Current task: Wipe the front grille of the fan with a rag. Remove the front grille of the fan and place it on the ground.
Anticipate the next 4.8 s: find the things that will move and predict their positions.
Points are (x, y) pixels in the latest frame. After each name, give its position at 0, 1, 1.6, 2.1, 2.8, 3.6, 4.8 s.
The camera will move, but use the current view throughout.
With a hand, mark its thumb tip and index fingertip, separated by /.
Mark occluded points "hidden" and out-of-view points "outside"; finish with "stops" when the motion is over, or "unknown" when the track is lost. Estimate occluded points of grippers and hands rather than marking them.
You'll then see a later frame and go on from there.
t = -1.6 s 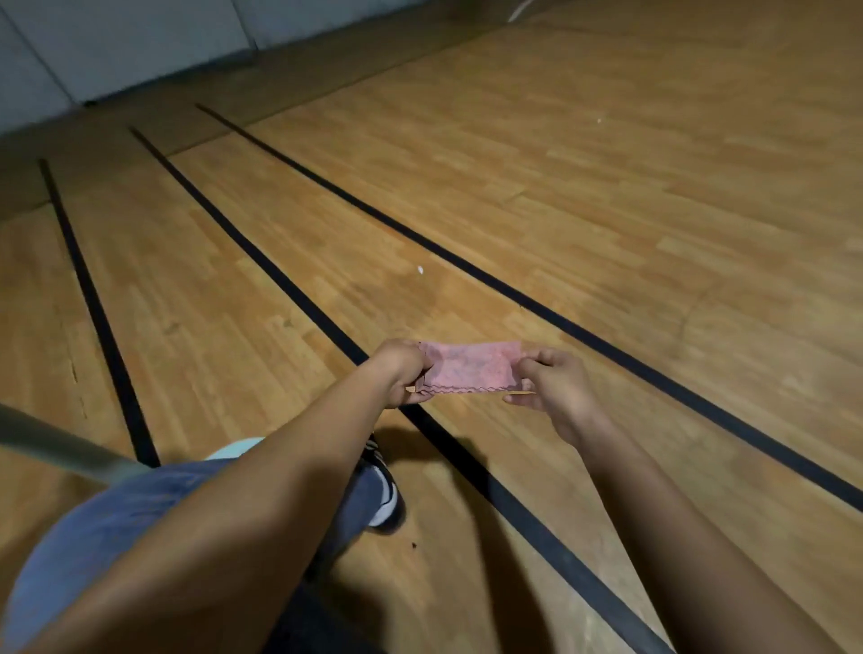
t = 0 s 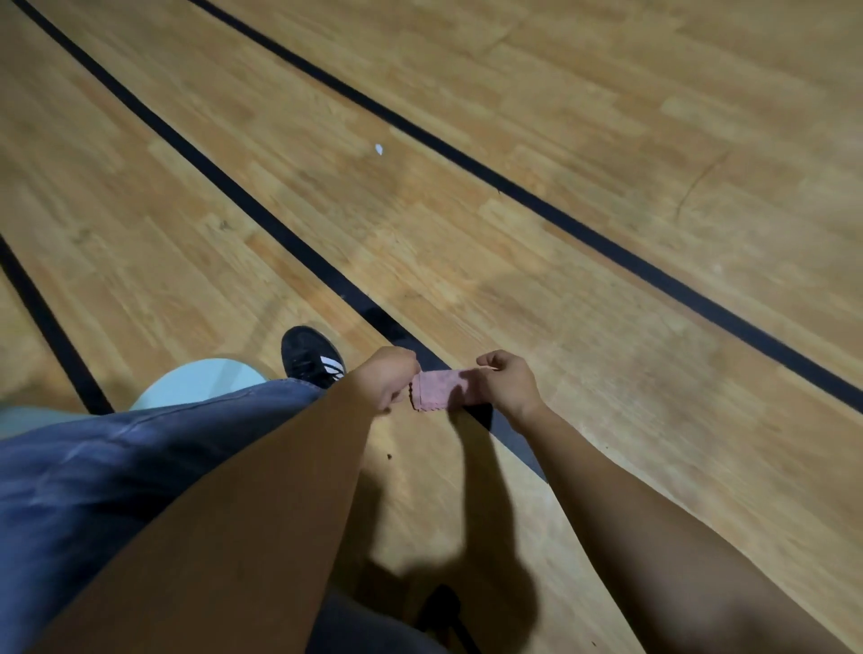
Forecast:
right hand: (489, 378)/(477, 372) outside unknown

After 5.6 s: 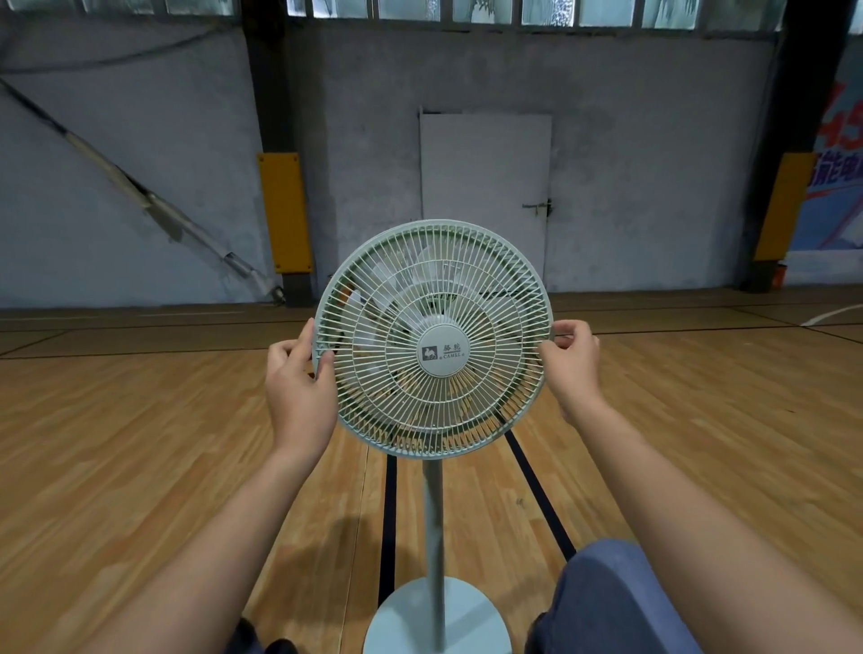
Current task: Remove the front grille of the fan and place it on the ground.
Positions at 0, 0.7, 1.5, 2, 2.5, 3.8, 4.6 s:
round front fan grille: (442, 349) (442, 352) (443, 353) (472, 355) (608, 373) outside outside
left hand: (325, 350)/(309, 316) (314, 359)/(313, 336) (313, 360)/(312, 342) (343, 358)/(339, 345) (479, 356)/(475, 340) outside outside
right hand: (543, 345)/(551, 325) (551, 334)/(557, 328) (566, 333)/(558, 332) (595, 341)/(588, 340) (754, 375)/(743, 372) outside outside

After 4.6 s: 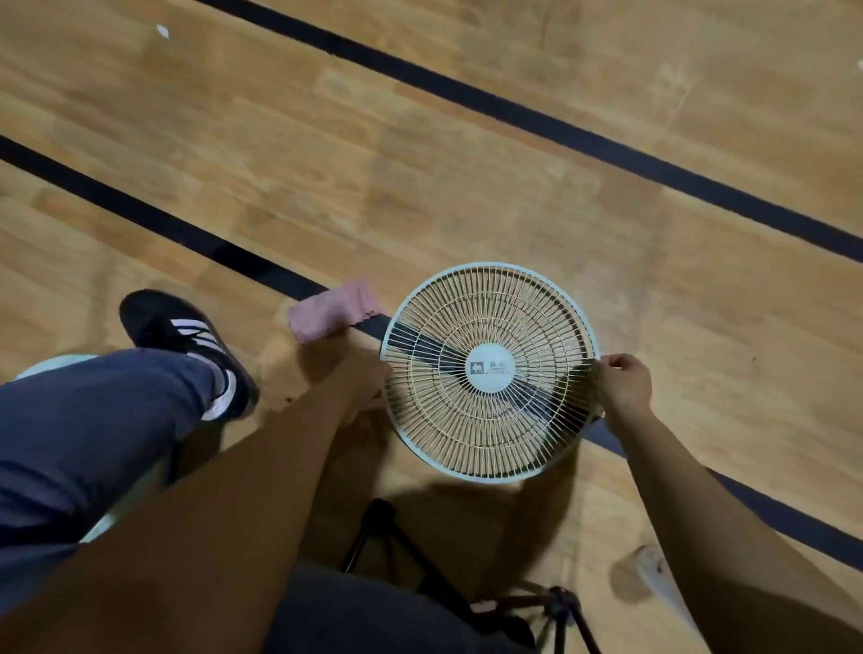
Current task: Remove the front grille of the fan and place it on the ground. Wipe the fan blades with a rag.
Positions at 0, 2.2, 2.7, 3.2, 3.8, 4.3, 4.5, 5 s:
pink rag: (333, 310) (332, 305) (326, 306) (288, 251) outside hidden hidden hidden
right hand: (599, 364)/(595, 366) (363, 294)/(364, 289) (350, 297)/(353, 302) (331, 243)/(333, 229) outside unknown

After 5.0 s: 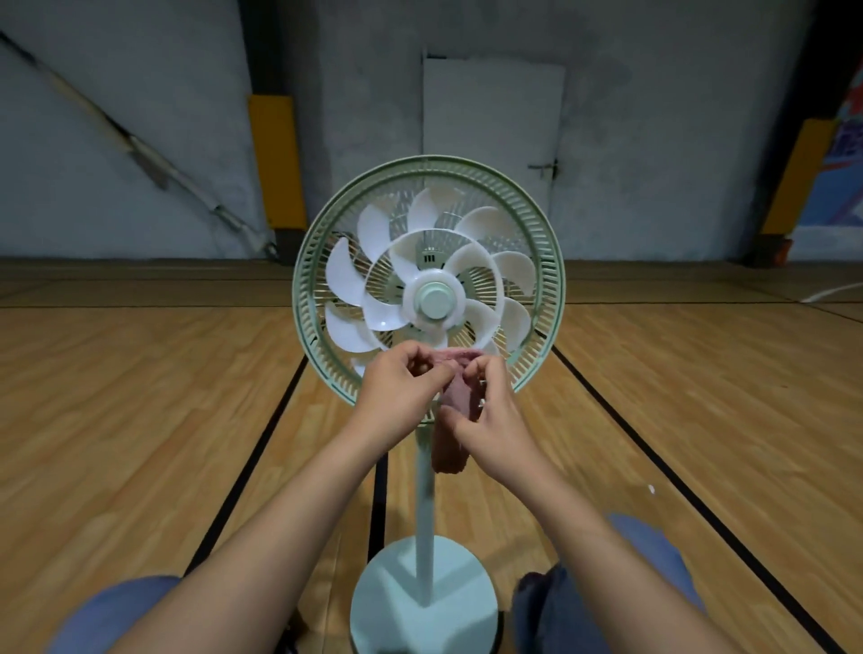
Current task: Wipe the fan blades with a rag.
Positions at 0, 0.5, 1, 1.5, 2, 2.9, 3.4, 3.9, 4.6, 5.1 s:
pink rag: (456, 405) (477, 380) (449, 383) (459, 376) (450, 380) (463, 385) (467, 390) (469, 374) (455, 381) (448, 376)
left hand: (449, 363)/(443, 369) (331, 333)/(292, 331) (354, 333)/(350, 334) (356, 337)/(334, 347) (353, 338)/(326, 348) (363, 352)/(356, 347) (350, 334)/(351, 335) (361, 348)/(359, 342) (363, 349)/(350, 345) (367, 350)/(357, 347)
right hand: (440, 407)/(466, 378) (481, 402)/(477, 378) (460, 406)/(454, 385) (465, 399)/(455, 376) (453, 388)/(442, 380) (467, 406)/(452, 390) (474, 400)/(464, 387) (468, 395)/(459, 373) (458, 394)/(449, 378) (441, 384)/(438, 381)

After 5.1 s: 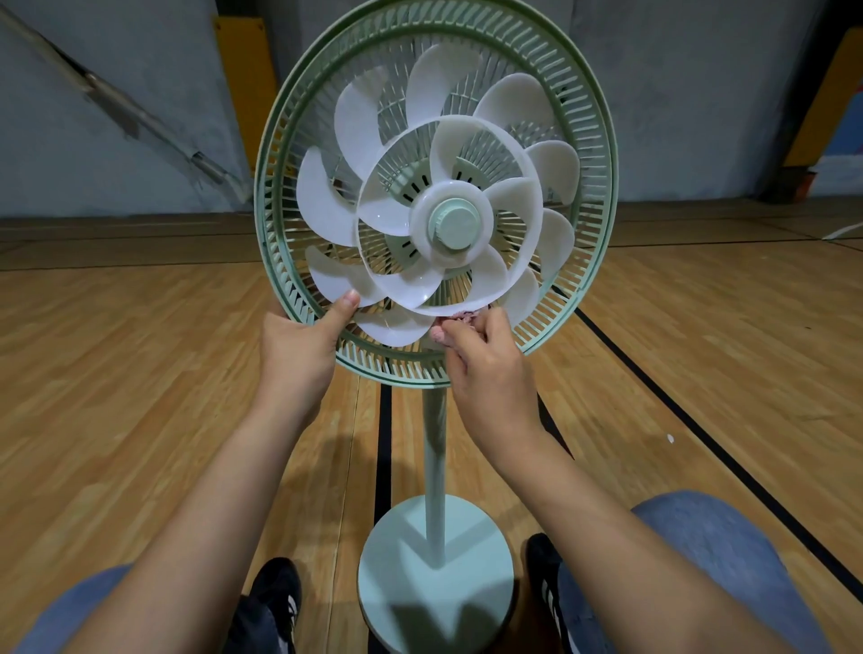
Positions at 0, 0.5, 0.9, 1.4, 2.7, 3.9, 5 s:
pink rag: (458, 325) (476, 322) (448, 341) (495, 323) (470, 337) (501, 317) (513, 326)
left hand: (352, 295)/(340, 291) (351, 296)/(327, 297) (350, 295)/(324, 299) (341, 288)/(329, 294) (346, 302)/(312, 304) (346, 300)/(316, 299) (368, 323)/(354, 303)
right hand: (450, 335)/(445, 331) (483, 338)/(471, 324) (457, 360)/(446, 347) (495, 345)/(486, 328) (475, 354)/(467, 346) (512, 340)/(502, 317) (515, 338)/(505, 318)

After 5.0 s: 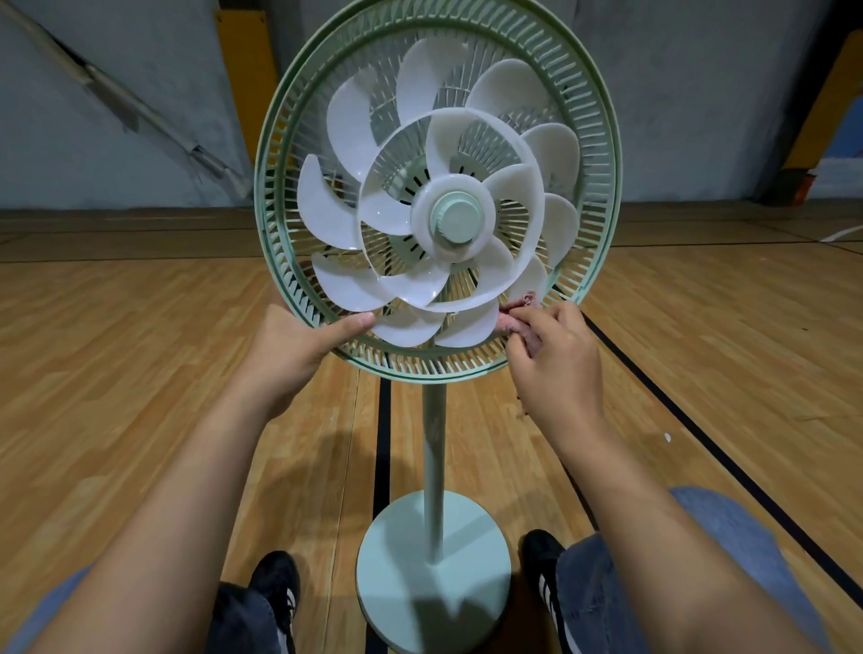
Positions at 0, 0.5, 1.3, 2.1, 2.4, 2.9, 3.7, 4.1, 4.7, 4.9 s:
pink rag: (516, 321) (546, 292) (488, 318) (478, 332) (484, 329) (506, 308) (513, 316) (507, 322) (514, 304) (519, 301)
left hand: (372, 316)/(358, 296) (342, 267)/(328, 260) (344, 269)/(327, 266) (344, 269)/(326, 265) (346, 270)/(325, 271) (344, 268)/(324, 267) (346, 274)/(330, 274) (363, 300)/(349, 282) (322, 262)/(317, 287) (330, 262)/(321, 284)
right hand: (518, 333)/(508, 314) (551, 314)/(545, 288) (487, 342)/(473, 326) (476, 348)/(466, 339) (484, 345)/(475, 334) (513, 334)/(502, 315) (514, 324)/(508, 318) (512, 333)/(506, 322) (513, 328)/(504, 307) (523, 329)/(508, 307)

